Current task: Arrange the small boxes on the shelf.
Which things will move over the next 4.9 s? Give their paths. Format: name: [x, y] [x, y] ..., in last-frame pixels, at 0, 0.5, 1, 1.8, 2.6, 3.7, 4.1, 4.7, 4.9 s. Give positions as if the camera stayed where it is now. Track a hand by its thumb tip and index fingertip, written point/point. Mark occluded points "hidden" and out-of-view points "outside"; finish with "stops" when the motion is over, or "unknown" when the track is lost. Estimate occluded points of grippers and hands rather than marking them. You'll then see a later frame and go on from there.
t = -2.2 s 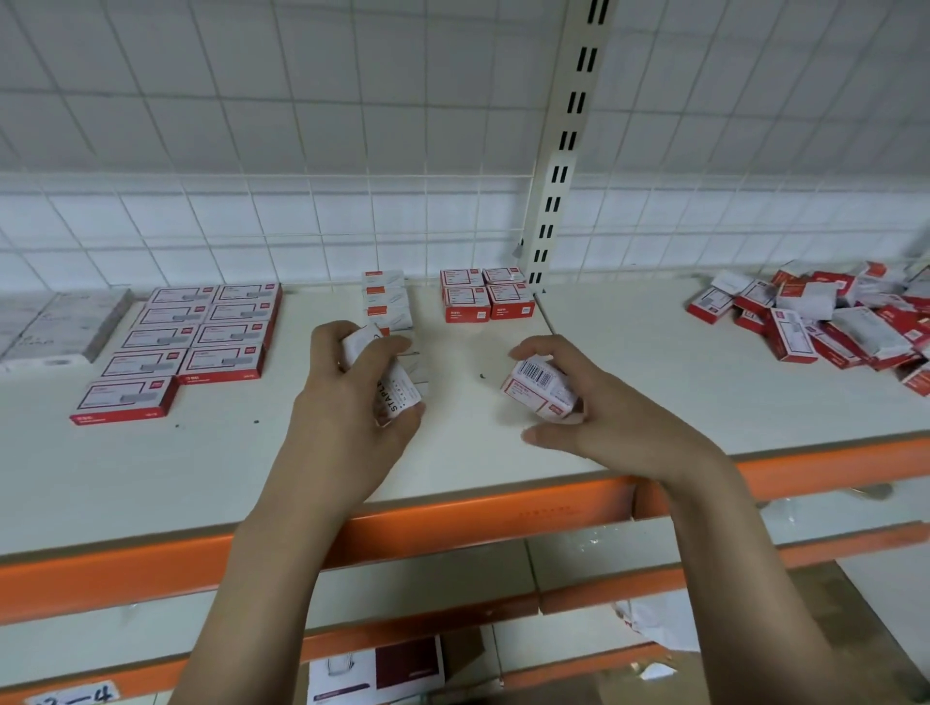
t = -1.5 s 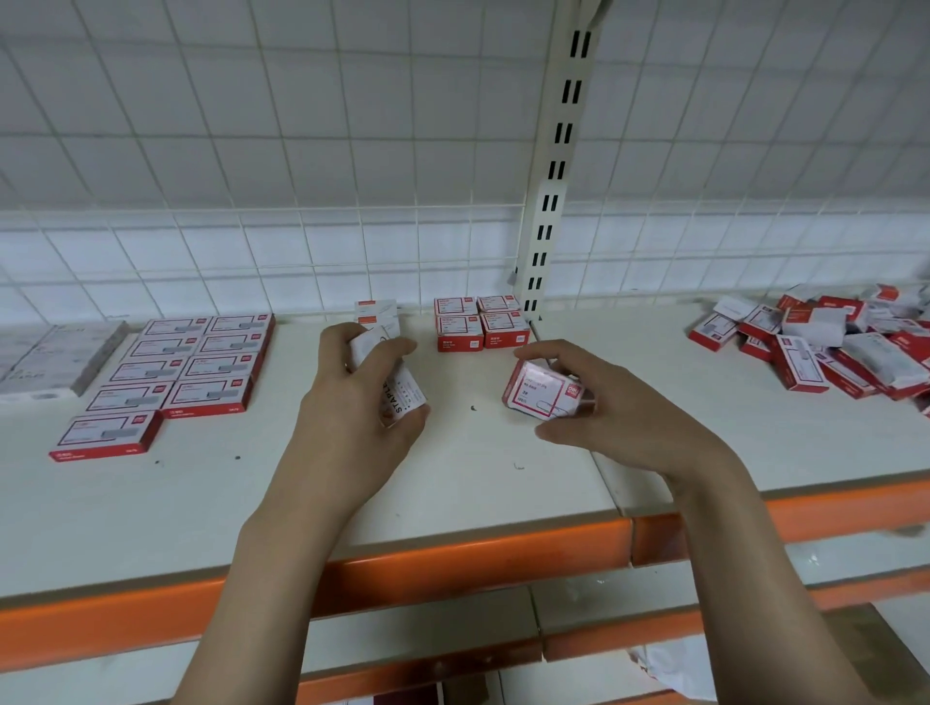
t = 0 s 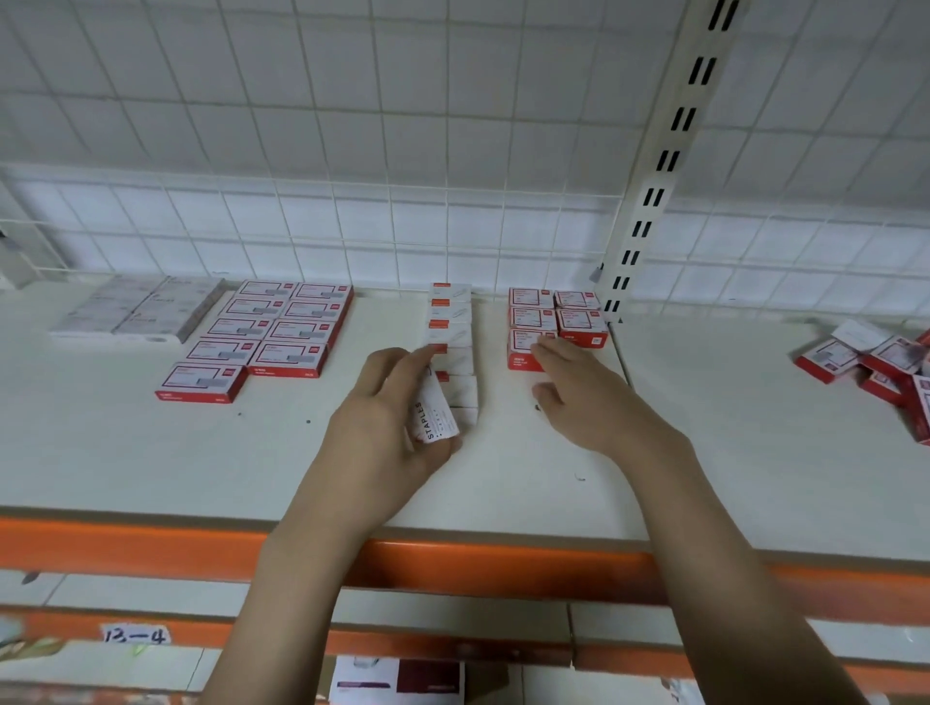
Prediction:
white staples box: [432, 407] [400, 435] [343, 375] [56, 359] outside outside outside hidden hidden
left hand: [453, 436]/[436, 345] [432, 466]/[418, 393] [368, 407]/[343, 344] [86, 384]/[115, 344] [56, 416]/[90, 377] [66, 382]/[77, 331] [211, 400]/[231, 349] [582, 478]/[578, 409] [649, 489]/[639, 420]
right hand: [536, 379]/[530, 338] [519, 393]/[514, 337] [466, 359]/[471, 300] [239, 364]/[259, 307] [175, 411]/[228, 376] [216, 413]/[255, 370] [335, 428]/[371, 370] [744, 530]/[749, 446] [803, 537]/[806, 454]

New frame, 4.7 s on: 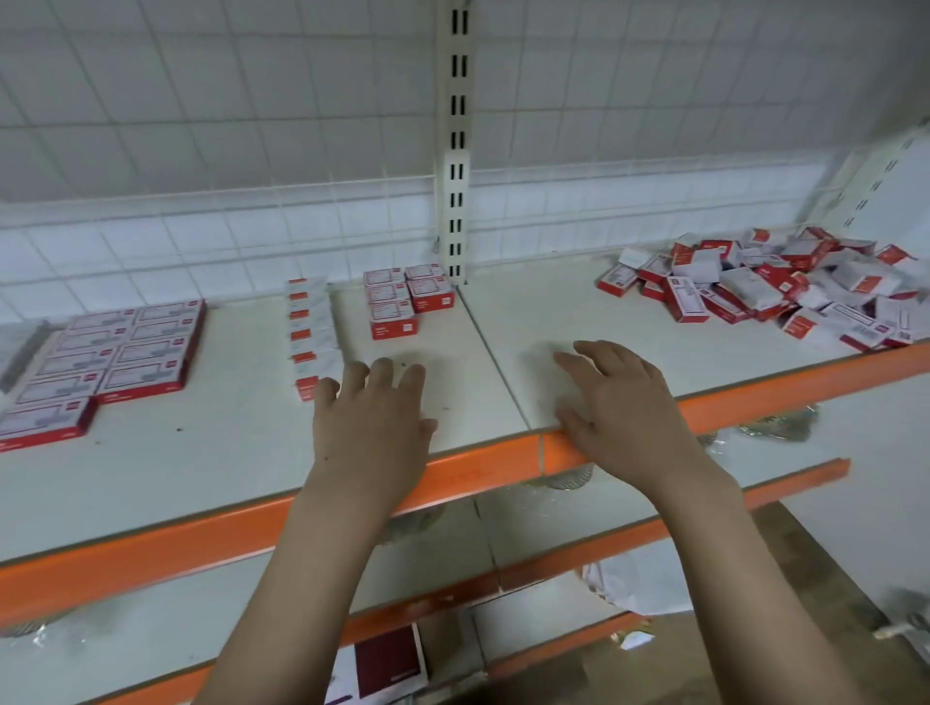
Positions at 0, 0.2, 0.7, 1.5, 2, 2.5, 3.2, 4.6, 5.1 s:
white box with orange corner: [697, 263] [697, 263] [697, 263] [697, 263] [704, 270] [706, 261] [697, 271] [461, 343] [446, 359]
small red and white box: hidden hidden hidden hidden hidden hidden [712, 246] [560, 322] [558, 333]
left hand: [435, 397]/[422, 345] [487, 392]/[472, 344] [559, 340]/[547, 294] [681, 286]/[666, 256] [703, 262]/[692, 247] [700, 262]/[693, 251] [681, 283]/[680, 273] [483, 365]/[459, 316] [465, 383]/[442, 340]
right hand: [558, 402]/[552, 342] [597, 395]/[590, 338] [646, 345]/[645, 289] [744, 293]/[730, 258] [782, 293]/[770, 255] [752, 255]/[739, 225] [697, 262]/[711, 230] [549, 345]/[534, 277] [538, 333]/[543, 331]

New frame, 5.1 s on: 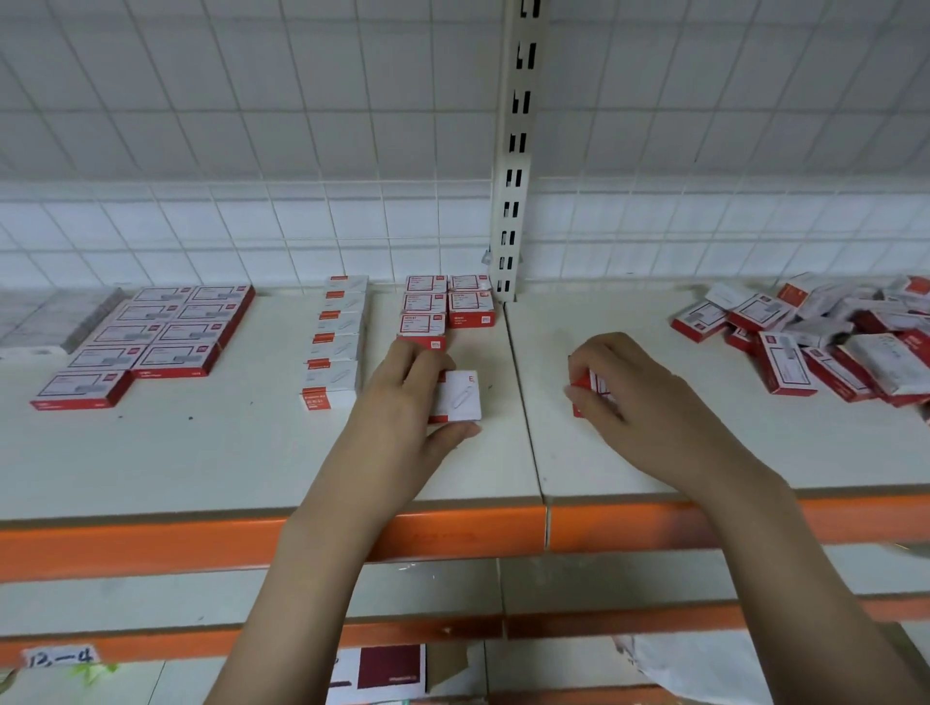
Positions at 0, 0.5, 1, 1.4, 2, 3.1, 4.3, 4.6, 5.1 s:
white box with orange corner: [455, 397] [445, 409] [392, 385] [348, 346] [320, 345] [282, 374] [223, 347] [301, 295] [299, 294]
small red and white box: [590, 391] [552, 392] [491, 362] [475, 342] [467, 329] stops
left hand: [470, 428]/[452, 375] [462, 438]/[441, 386] [411, 415]/[383, 370] [365, 371]/[344, 331] [328, 371]/[317, 325] [290, 400]/[280, 349] [229, 361]/[214, 323] [300, 303]/[291, 277] [290, 317]/[297, 296]
right hand: [567, 385]/[574, 384] [548, 408]/[537, 362] [489, 369]/[473, 325] [459, 356]/[451, 321] [449, 351]/[445, 322] [405, 358]/[424, 316] [291, 367]/[310, 320] [296, 347]/[312, 298] [308, 334]/[324, 294]

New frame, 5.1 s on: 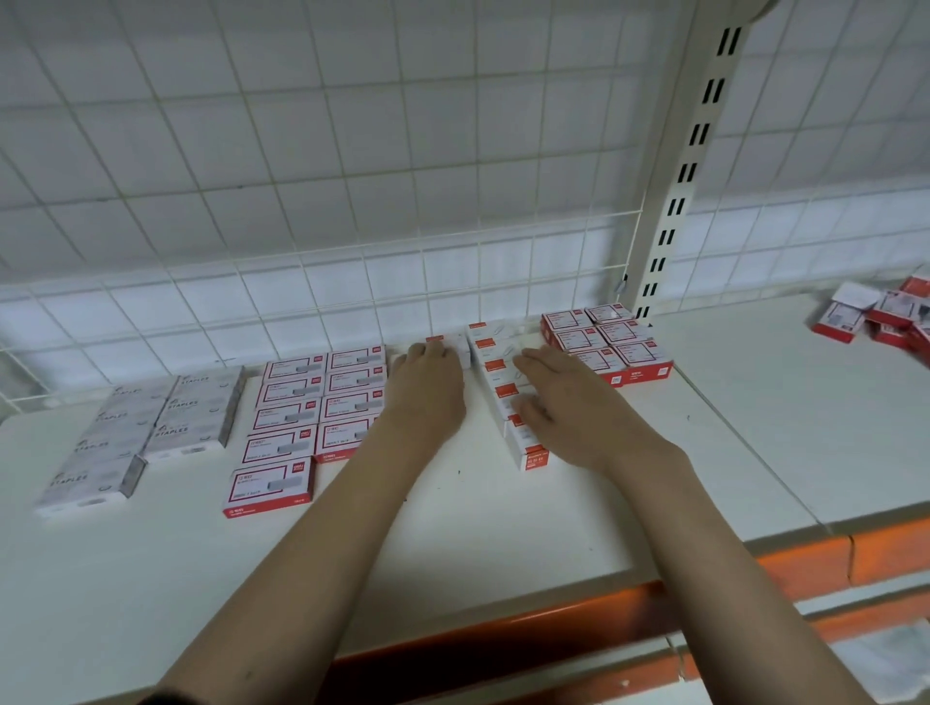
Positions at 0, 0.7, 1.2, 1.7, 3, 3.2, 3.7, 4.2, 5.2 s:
flat red staples box: [838, 321] [838, 321] [838, 321] [838, 321] [838, 321] [838, 321] [849, 317] [828, 322] [835, 416]
left hand: [451, 373]/[446, 349] [453, 372]/[448, 344] [549, 384]/[540, 350] [768, 430]/[738, 381] [869, 385]/[827, 343] [894, 380]/[850, 342] [888, 317]/[835, 306] [870, 324]/[816, 319] [897, 436]/[846, 404]
right hand: [513, 389]/[510, 344] [510, 396]/[509, 370] [591, 428]/[591, 373] [856, 427]/[827, 381] [928, 351]/outside outside outside outside outside/[926, 350]

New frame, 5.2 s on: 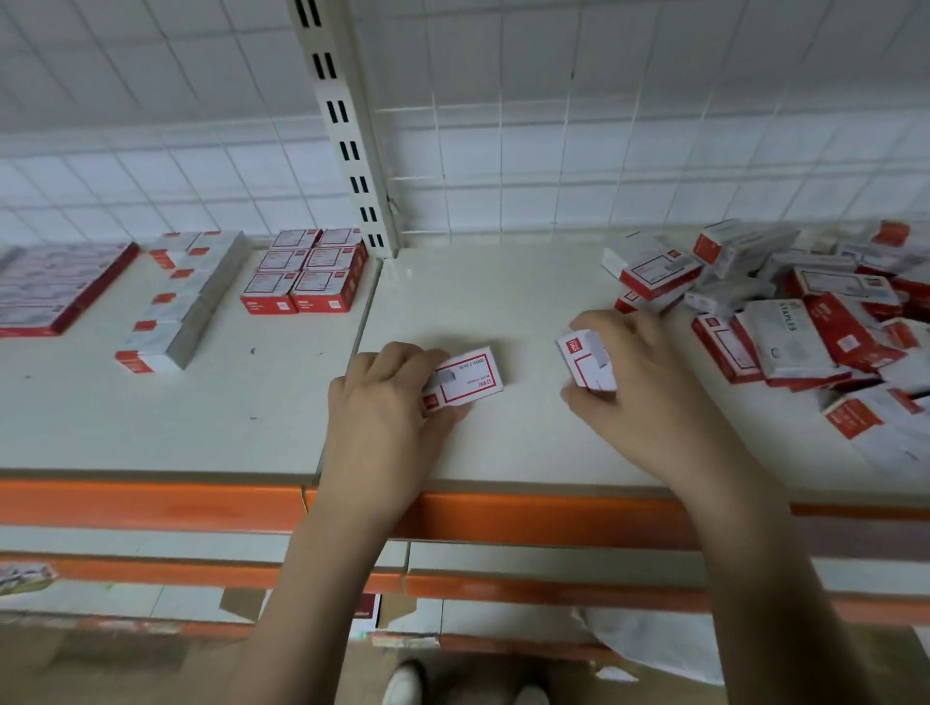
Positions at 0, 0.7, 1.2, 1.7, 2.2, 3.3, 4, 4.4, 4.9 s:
flat red staples box: [462, 379] [207, 336] [122, 338] [81, 342] [93, 340] outside outside outside outside
flat red staples box: [587, 360] [319, 362] [229, 363] [240, 357] [245, 360] [43, 337] outside outside outside
left hand: [461, 408]/[444, 365] [196, 363]/[188, 281] [121, 359]/[119, 294] [117, 350]/[85, 262] [123, 377]/[84, 279] outside outside outside outside
right hand: [568, 383]/[569, 321] [289, 394]/[317, 305] [223, 397]/[256, 302] [220, 383]/[239, 339] [223, 390]/[242, 337] [41, 366]/[63, 314] outside outside outside

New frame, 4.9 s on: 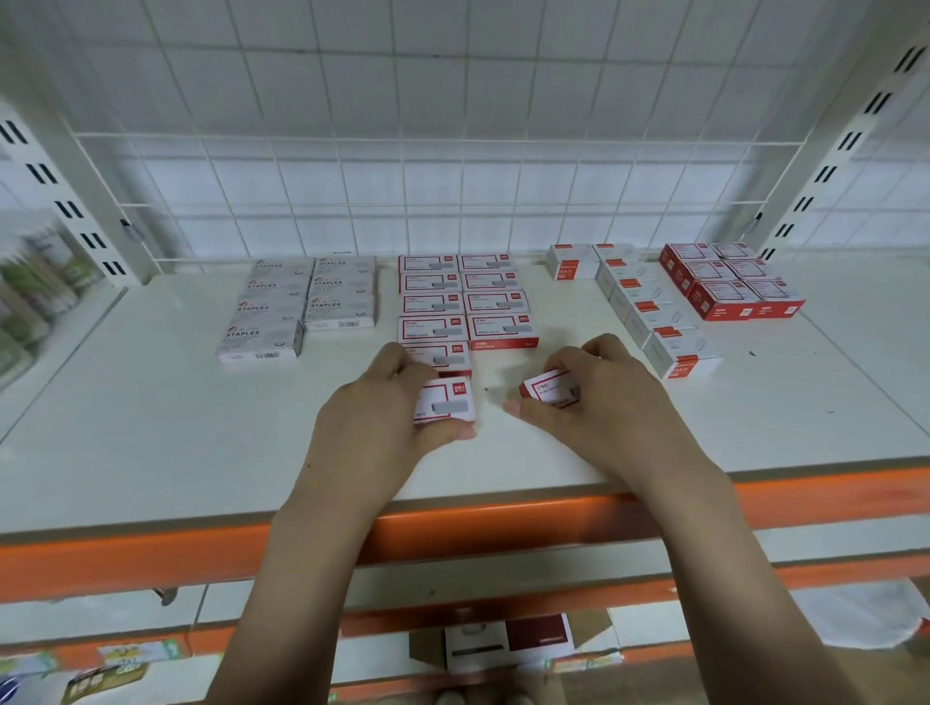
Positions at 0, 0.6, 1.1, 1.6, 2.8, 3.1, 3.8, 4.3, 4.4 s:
flat red staples box: [442, 401] [445, 406] [444, 396] [442, 395] [462, 400] [462, 400] hidden hidden hidden
flat red staples box: [549, 388] [551, 394] [538, 381] [506, 372] [505, 360] [496, 356] hidden hidden hidden
left hand: [478, 423]/[437, 369] [424, 441]/[428, 410] [426, 431]/[425, 401] [428, 426]/[429, 395] [476, 407]/[466, 378] [615, 386]/[612, 346] outside outside outside
right hand: [506, 396]/[540, 373] [506, 401]/[540, 378] [492, 385]/[532, 362] [497, 333]/[528, 326] [533, 394]/[523, 346] [673, 398]/[668, 344] outside outside outside

